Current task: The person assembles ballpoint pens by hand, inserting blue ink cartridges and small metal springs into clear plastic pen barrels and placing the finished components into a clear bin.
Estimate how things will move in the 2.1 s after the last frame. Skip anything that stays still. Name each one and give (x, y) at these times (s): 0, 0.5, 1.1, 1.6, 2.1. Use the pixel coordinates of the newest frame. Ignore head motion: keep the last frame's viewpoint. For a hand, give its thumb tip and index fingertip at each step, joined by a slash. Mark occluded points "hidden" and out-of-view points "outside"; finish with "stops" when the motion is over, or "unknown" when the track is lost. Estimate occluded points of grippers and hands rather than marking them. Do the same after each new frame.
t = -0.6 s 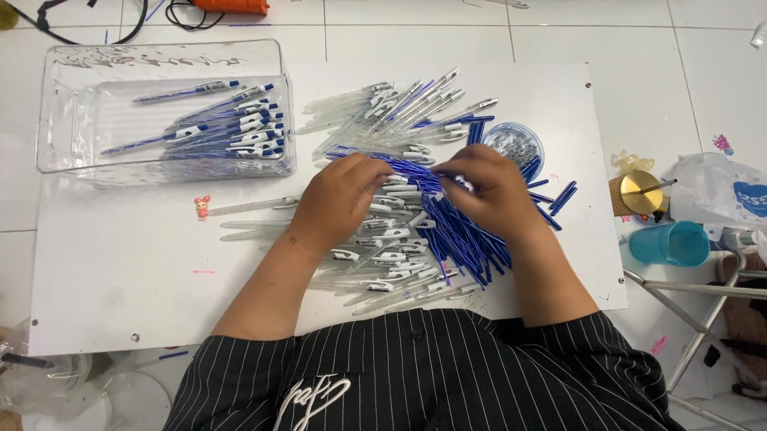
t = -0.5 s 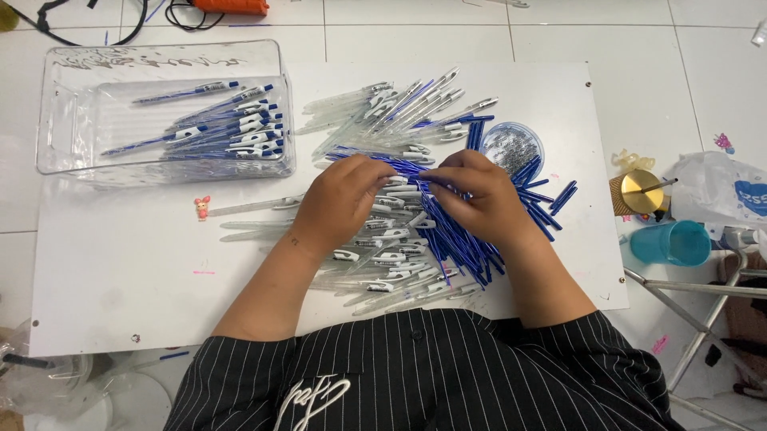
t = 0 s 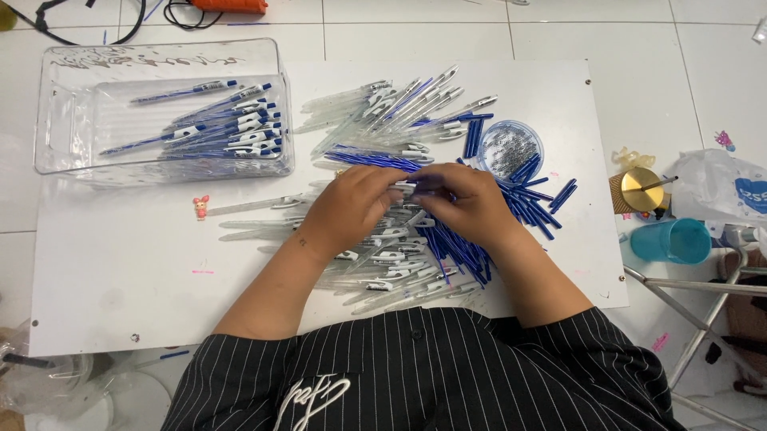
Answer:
clear pen barrel with white clip: (403, 187) (384, 163) (386, 163) (390, 168) (382, 157)
blue ink cartridge: hidden (411, 176) (467, 150) (457, 151) hidden
left hand: (397, 190)/(407, 177) (379, 172)/(384, 155) (380, 170)/(389, 153) (385, 174)/(396, 157) (374, 168)/(383, 147)
right hand: (416, 192)/(410, 174) (427, 184)/(419, 172) (517, 130)/(501, 139) (512, 130)/(495, 135) (467, 162)/(456, 152)

